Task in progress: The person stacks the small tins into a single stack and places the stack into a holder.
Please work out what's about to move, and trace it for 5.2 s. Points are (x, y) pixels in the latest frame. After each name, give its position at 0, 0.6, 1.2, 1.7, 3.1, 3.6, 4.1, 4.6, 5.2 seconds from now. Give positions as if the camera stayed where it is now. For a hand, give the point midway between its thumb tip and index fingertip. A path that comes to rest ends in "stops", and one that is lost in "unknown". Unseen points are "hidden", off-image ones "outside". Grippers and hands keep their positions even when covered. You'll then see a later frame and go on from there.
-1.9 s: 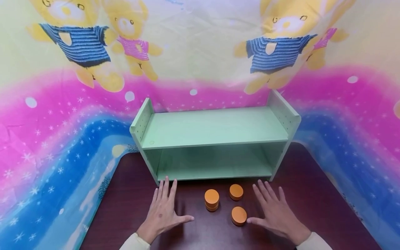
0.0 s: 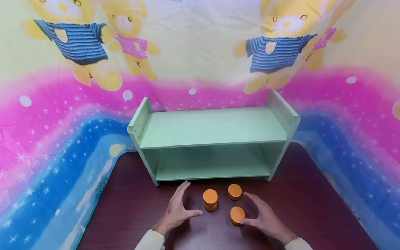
small round orange tin: (237, 215) (237, 215) (237, 215) (237, 215) (237, 215) (236, 215) (236, 214) (236, 209) (233, 204)
left hand: (198, 197) (201, 199) (204, 199) (206, 200) (211, 200) stops
right hand: (244, 208) (243, 211) (241, 211) (241, 213) (239, 216) (239, 215) (239, 214) (238, 209) (235, 204)

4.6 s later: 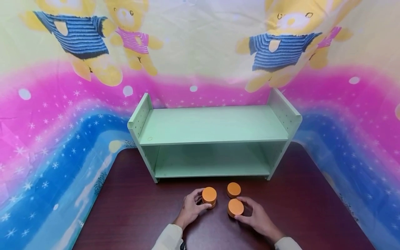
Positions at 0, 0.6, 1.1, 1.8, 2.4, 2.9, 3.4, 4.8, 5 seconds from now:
small round orange tin: (236, 208) (233, 203) (229, 199) (224, 194) (219, 192) (214, 192) (212, 191) stops
right hand: (237, 208) (235, 203) (231, 199) (226, 194) (222, 192) (217, 192) (214, 191) stops

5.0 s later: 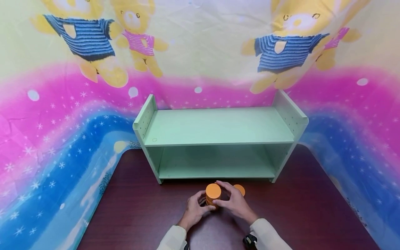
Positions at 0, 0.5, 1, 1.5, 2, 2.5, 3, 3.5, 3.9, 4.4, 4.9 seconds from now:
right hand: (216, 191) (219, 192) (225, 193) (229, 193) (234, 192) (238, 193) (241, 193) (243, 192) unknown

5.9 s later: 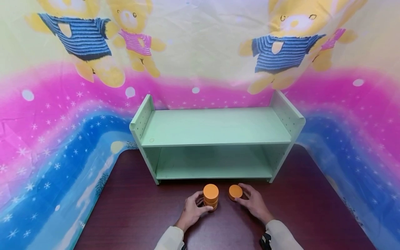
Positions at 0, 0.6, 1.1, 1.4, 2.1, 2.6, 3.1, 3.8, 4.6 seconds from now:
small round orange tin: (236, 192) (235, 192) (234, 192) (234, 192) (234, 189) (233, 188) (232, 187) (229, 186) (227, 185)

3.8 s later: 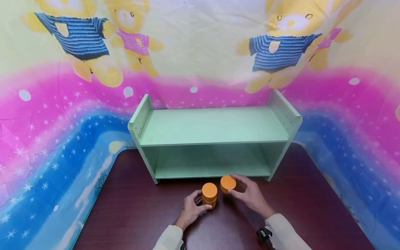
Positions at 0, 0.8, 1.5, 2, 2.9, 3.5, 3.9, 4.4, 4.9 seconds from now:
small round orange tin: (227, 184) (226, 184) (223, 183) (218, 185) (213, 185) stops
right hand: (232, 183) (230, 183) (226, 183) (222, 185) (216, 185) (214, 185) (213, 185) (213, 185) (218, 187)

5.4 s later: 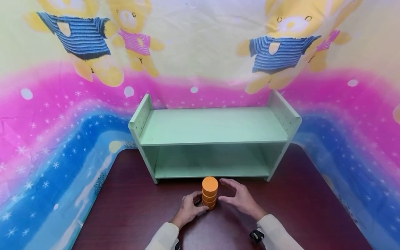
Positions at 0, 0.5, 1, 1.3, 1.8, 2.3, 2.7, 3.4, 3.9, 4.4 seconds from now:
small round orange tin: (209, 196) (209, 196) (209, 196) (209, 196) (210, 196) (210, 196) (210, 196) (211, 194) (212, 191) (213, 187)
small round orange tin: (210, 185) (210, 185) (210, 185) (210, 185) (210, 186) (210, 186) (210, 186) (211, 183) (211, 180) (213, 175)
right hand: (222, 189) (222, 196) (219, 199) (217, 199) (215, 200) (213, 202) (213, 202) (214, 200) (214, 197) (216, 195)

